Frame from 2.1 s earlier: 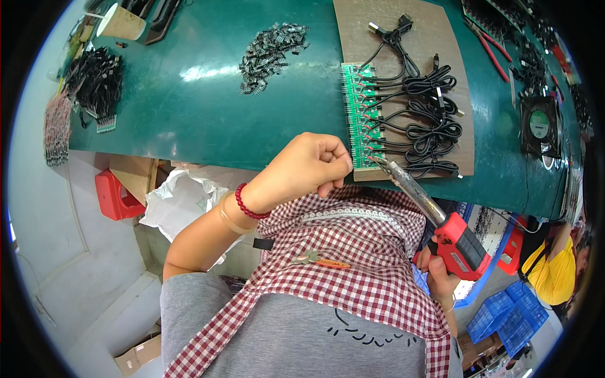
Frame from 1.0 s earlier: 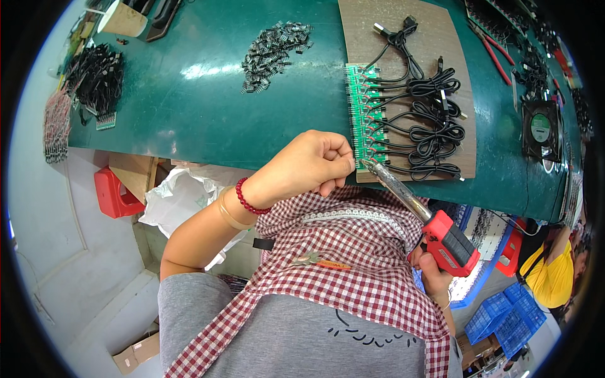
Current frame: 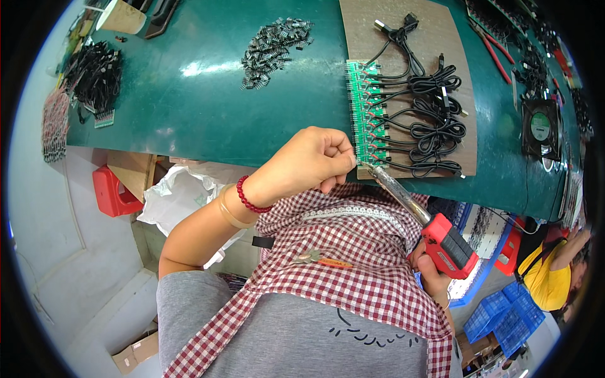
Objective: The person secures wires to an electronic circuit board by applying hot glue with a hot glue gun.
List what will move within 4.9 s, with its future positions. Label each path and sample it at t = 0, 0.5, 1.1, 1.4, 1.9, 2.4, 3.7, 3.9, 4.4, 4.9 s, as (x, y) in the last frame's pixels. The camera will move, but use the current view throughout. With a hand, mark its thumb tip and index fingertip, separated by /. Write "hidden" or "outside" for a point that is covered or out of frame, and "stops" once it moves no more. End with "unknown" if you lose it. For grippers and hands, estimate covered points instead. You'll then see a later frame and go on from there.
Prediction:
red soldering gun: (439, 232) (453, 234) (509, 231) (532, 218) (532, 176) (531, 139) (551, 220) (543, 243) (537, 259) (555, 270)
green circuit board with black cables: (392, 114) (392, 114) (417, 110) (387, 99) hidden (71, 82) hidden hidden hidden hidden
left hand: (354, 163)/(349, 169) (355, 164)/(349, 170) (393, 116)/(402, 116) (349, 99)/(377, 68) unknown
right hand: (417, 258)/(418, 243) (430, 261)/(432, 237) (490, 247)/(488, 222) (510, 218)/(508, 199) (522, 173)/(522, 157) (515, 184)/(520, 171) (541, 226)/(539, 210) (534, 247)/(533, 231) (529, 262)/(529, 249) (545, 273)/(548, 253)

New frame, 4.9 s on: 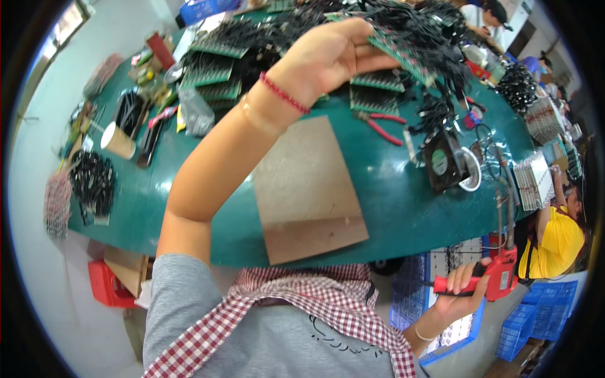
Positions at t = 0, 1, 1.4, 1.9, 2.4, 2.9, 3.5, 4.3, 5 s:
red soldering gun: (503, 265) (385, 189) (386, 194) (416, 201) (420, 217) (348, 214) (312, 218) (319, 210) (322, 212)
green circuit board with black cables: (408, 47) (300, 213) (301, 213) (295, 216) stops
left hand: (369, 27)/(384, 32) (258, 201)/(253, 193) (262, 157)/(260, 151) (232, 174)/(232, 170) (228, 173)/(228, 170) (246, 211)/(247, 208) (277, 261)/(278, 258) (264, 238)/(264, 239) (253, 202)/(253, 208)
right hand: (489, 276)/(485, 258) (378, 206)/(369, 194) (377, 218)/(371, 201) (407, 225)/(398, 206) (404, 243)/(401, 222) (320, 246)/(333, 221) (286, 262)/(297, 232) (295, 249)/(305, 228) (312, 243)/(318, 230)

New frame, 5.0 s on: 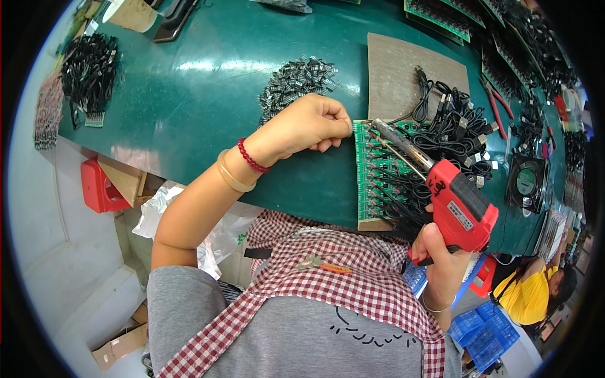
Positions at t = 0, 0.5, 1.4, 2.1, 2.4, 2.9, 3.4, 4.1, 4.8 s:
red soldering gun: (451, 192) (447, 190) (445, 195) (445, 199) (457, 202) (473, 207) (463, 196) (437, 197) (444, 206)
right hand: (429, 226)/(433, 206) (427, 222)/(431, 211) (424, 227)/(428, 217) (424, 229)/(422, 235) (430, 231)/(432, 220) (445, 234)/(449, 216) (419, 234)/(440, 202) (395, 244)/(403, 217) (422, 237)/(429, 219)

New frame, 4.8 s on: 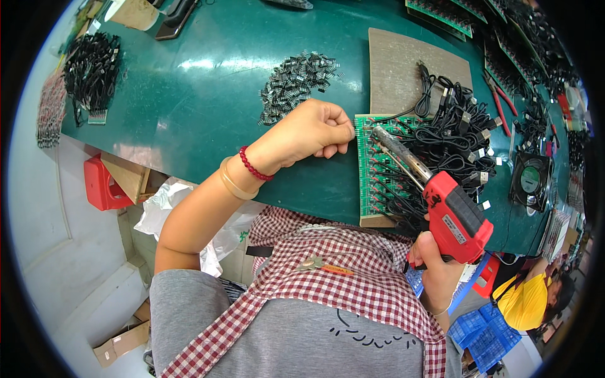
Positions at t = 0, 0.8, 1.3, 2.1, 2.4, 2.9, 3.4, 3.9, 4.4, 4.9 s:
red soldering gun: (447, 202) (448, 203) (448, 201) (448, 202) (451, 201) (454, 203) (469, 209) (456, 211) (444, 209) (451, 217)
right hand: (425, 234)/(432, 216) (426, 232)/(430, 221) (424, 232)/(431, 220) (424, 233)/(432, 216) (426, 232)/(433, 215) (429, 233)/(435, 217) (440, 237)/(446, 219) (405, 250)/(421, 219) (401, 247)/(415, 220) (427, 245)/(431, 225)

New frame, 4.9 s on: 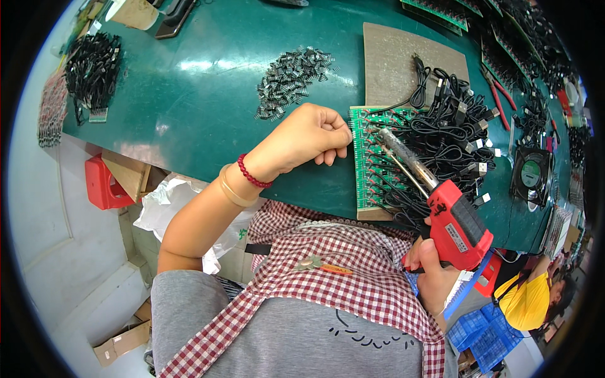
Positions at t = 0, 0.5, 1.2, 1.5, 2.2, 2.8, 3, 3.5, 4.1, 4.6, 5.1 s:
red soldering gun: (450, 210) (438, 207) (439, 209) (438, 211) (443, 210) (460, 212) (464, 215) (481, 213) (454, 208) (433, 207) (454, 218)
right hand: (426, 239)/(430, 219) (417, 237)/(422, 220) (416, 237)/(420, 227) (412, 243)/(415, 232) (421, 240)/(425, 225) (431, 240)/(436, 223) (433, 242)/(438, 226) (448, 238)/(451, 218) (401, 242)/(421, 210) (398, 236)/(401, 230) (422, 248)/(432, 227)

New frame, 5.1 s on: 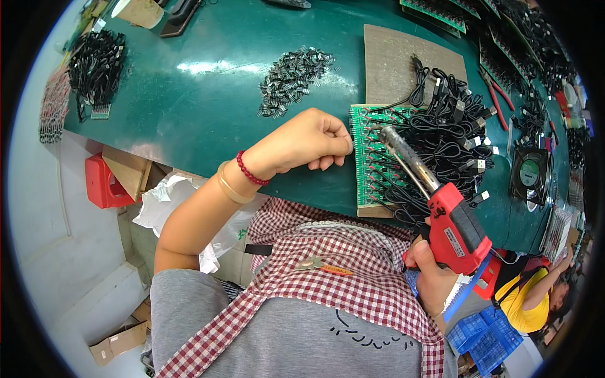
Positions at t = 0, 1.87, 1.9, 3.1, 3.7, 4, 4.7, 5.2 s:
red soldering gun: (451, 214) (437, 210) (440, 211) (447, 209) (435, 194) (412, 185) (416, 191) (436, 220)
left hand: (350, 147)/(345, 154) (350, 140)/(341, 145) (349, 140)/(341, 144) (306, 101)/(301, 96) (334, 167)/(337, 164) (366, 219)/(368, 215) (370, 221)/(366, 219) (351, 155)/(345, 163)
right hand: (420, 242)/(429, 223) (415, 239)/(418, 230) (417, 238)/(421, 227) (425, 237)/(430, 226) (397, 233)/(404, 221) (380, 229)/(396, 205) (379, 231)/(387, 218) (418, 247)/(420, 227)

